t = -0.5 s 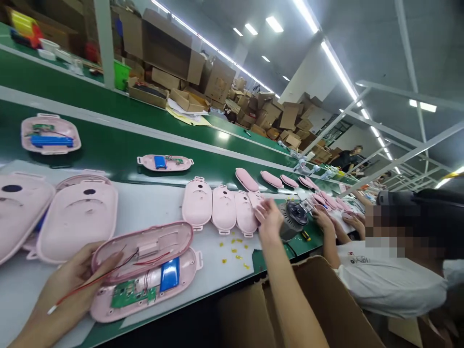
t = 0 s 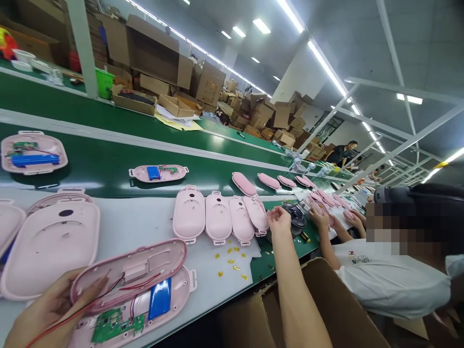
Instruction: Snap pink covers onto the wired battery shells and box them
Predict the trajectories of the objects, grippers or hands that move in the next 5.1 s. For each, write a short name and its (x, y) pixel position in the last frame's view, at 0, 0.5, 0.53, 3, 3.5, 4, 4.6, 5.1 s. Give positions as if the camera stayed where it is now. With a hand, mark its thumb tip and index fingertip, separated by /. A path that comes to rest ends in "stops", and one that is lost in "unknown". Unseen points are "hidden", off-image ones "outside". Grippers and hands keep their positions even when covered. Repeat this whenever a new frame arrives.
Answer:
pink cover with red wires: (139, 274) (148, 274) (149, 276) hidden hidden (142, 276) (130, 277) (132, 276)

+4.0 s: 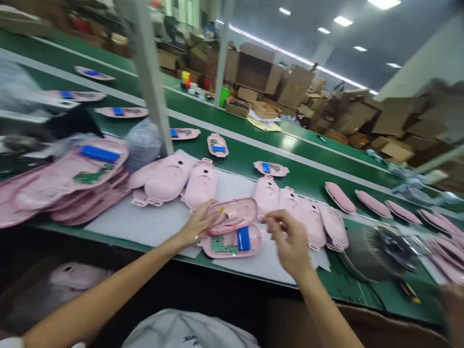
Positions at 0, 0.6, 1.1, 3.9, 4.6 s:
pink cover with red wires: (232, 216) (215, 216) (215, 217) (311, 187) (311, 187)
pink cover with red wires: hidden hidden hidden (365, 277) (225, 223)
pink shell with battery and circuit board: (271, 168) (271, 168) (271, 168) (229, 236) (224, 249)
left hand: (218, 213)/(217, 208) (208, 217)/(211, 215) (208, 232)/(213, 214) (233, 221)/(233, 220) (208, 224)/(201, 209)
right hand: (268, 220)/(264, 222) (210, 229)/(211, 235) (213, 228)/(223, 236) (386, 290)/(391, 272) (241, 225)/(248, 209)

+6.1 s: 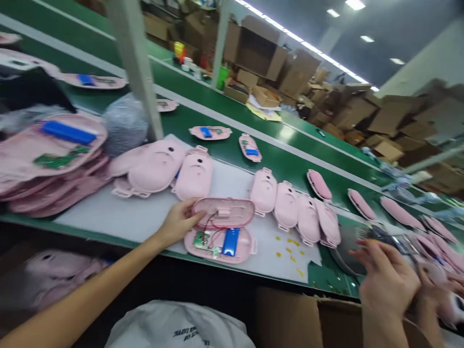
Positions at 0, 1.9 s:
right hand: (362, 238)/(362, 241) (330, 233)/(328, 232)

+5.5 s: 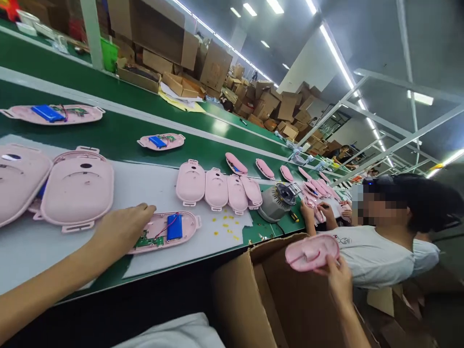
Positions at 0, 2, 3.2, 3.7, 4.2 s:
pink cover with red wires: (312, 252) hidden (137, 229) (140, 221) (139, 222)
pink shell with battery and circuit board: (161, 232) (146, 254) stops
right hand: (323, 253)/(324, 255) (279, 203)/(278, 205) (129, 217)/(149, 215) (269, 197)/(263, 202) (273, 199)/(273, 199)

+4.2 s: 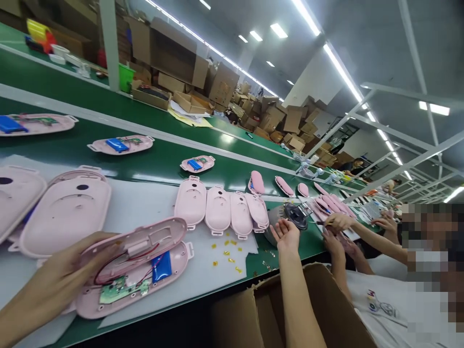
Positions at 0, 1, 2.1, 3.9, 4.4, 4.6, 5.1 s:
pink cover with red wires: (123, 252) (104, 267) (101, 313) (234, 185) stops
pink cover with red wires: hidden hidden hidden hidden hidden outside (221, 264)
pink shell with battery and circuit board: (133, 281) (133, 281) (118, 322) hidden hidden hidden hidden
pink shell with battery and circuit board: (198, 163) (198, 163) (198, 163) (163, 273) (155, 275) (152, 277) (142, 284)
right hand: (283, 220)/(282, 220) (101, 286)/(112, 292) (121, 345)/(125, 263) unknown

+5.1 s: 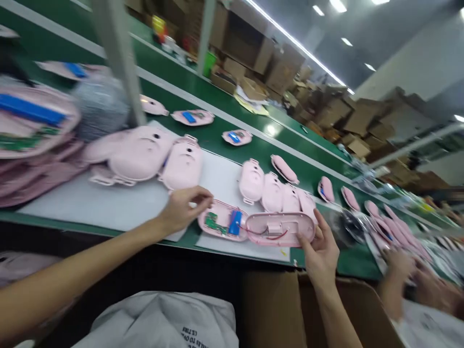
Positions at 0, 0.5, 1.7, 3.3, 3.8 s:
pink cover with red wires: (280, 229) (226, 201) (220, 193) (214, 198) hidden
left hand: (213, 201)/(212, 200) (203, 198)/(202, 190) (206, 190)/(203, 184) (204, 201)/(211, 189) unknown
right hand: (300, 233)/(313, 213) (244, 208)/(260, 194) (337, 203)/(335, 205) (212, 192)/(221, 190) (315, 194)/(313, 187)

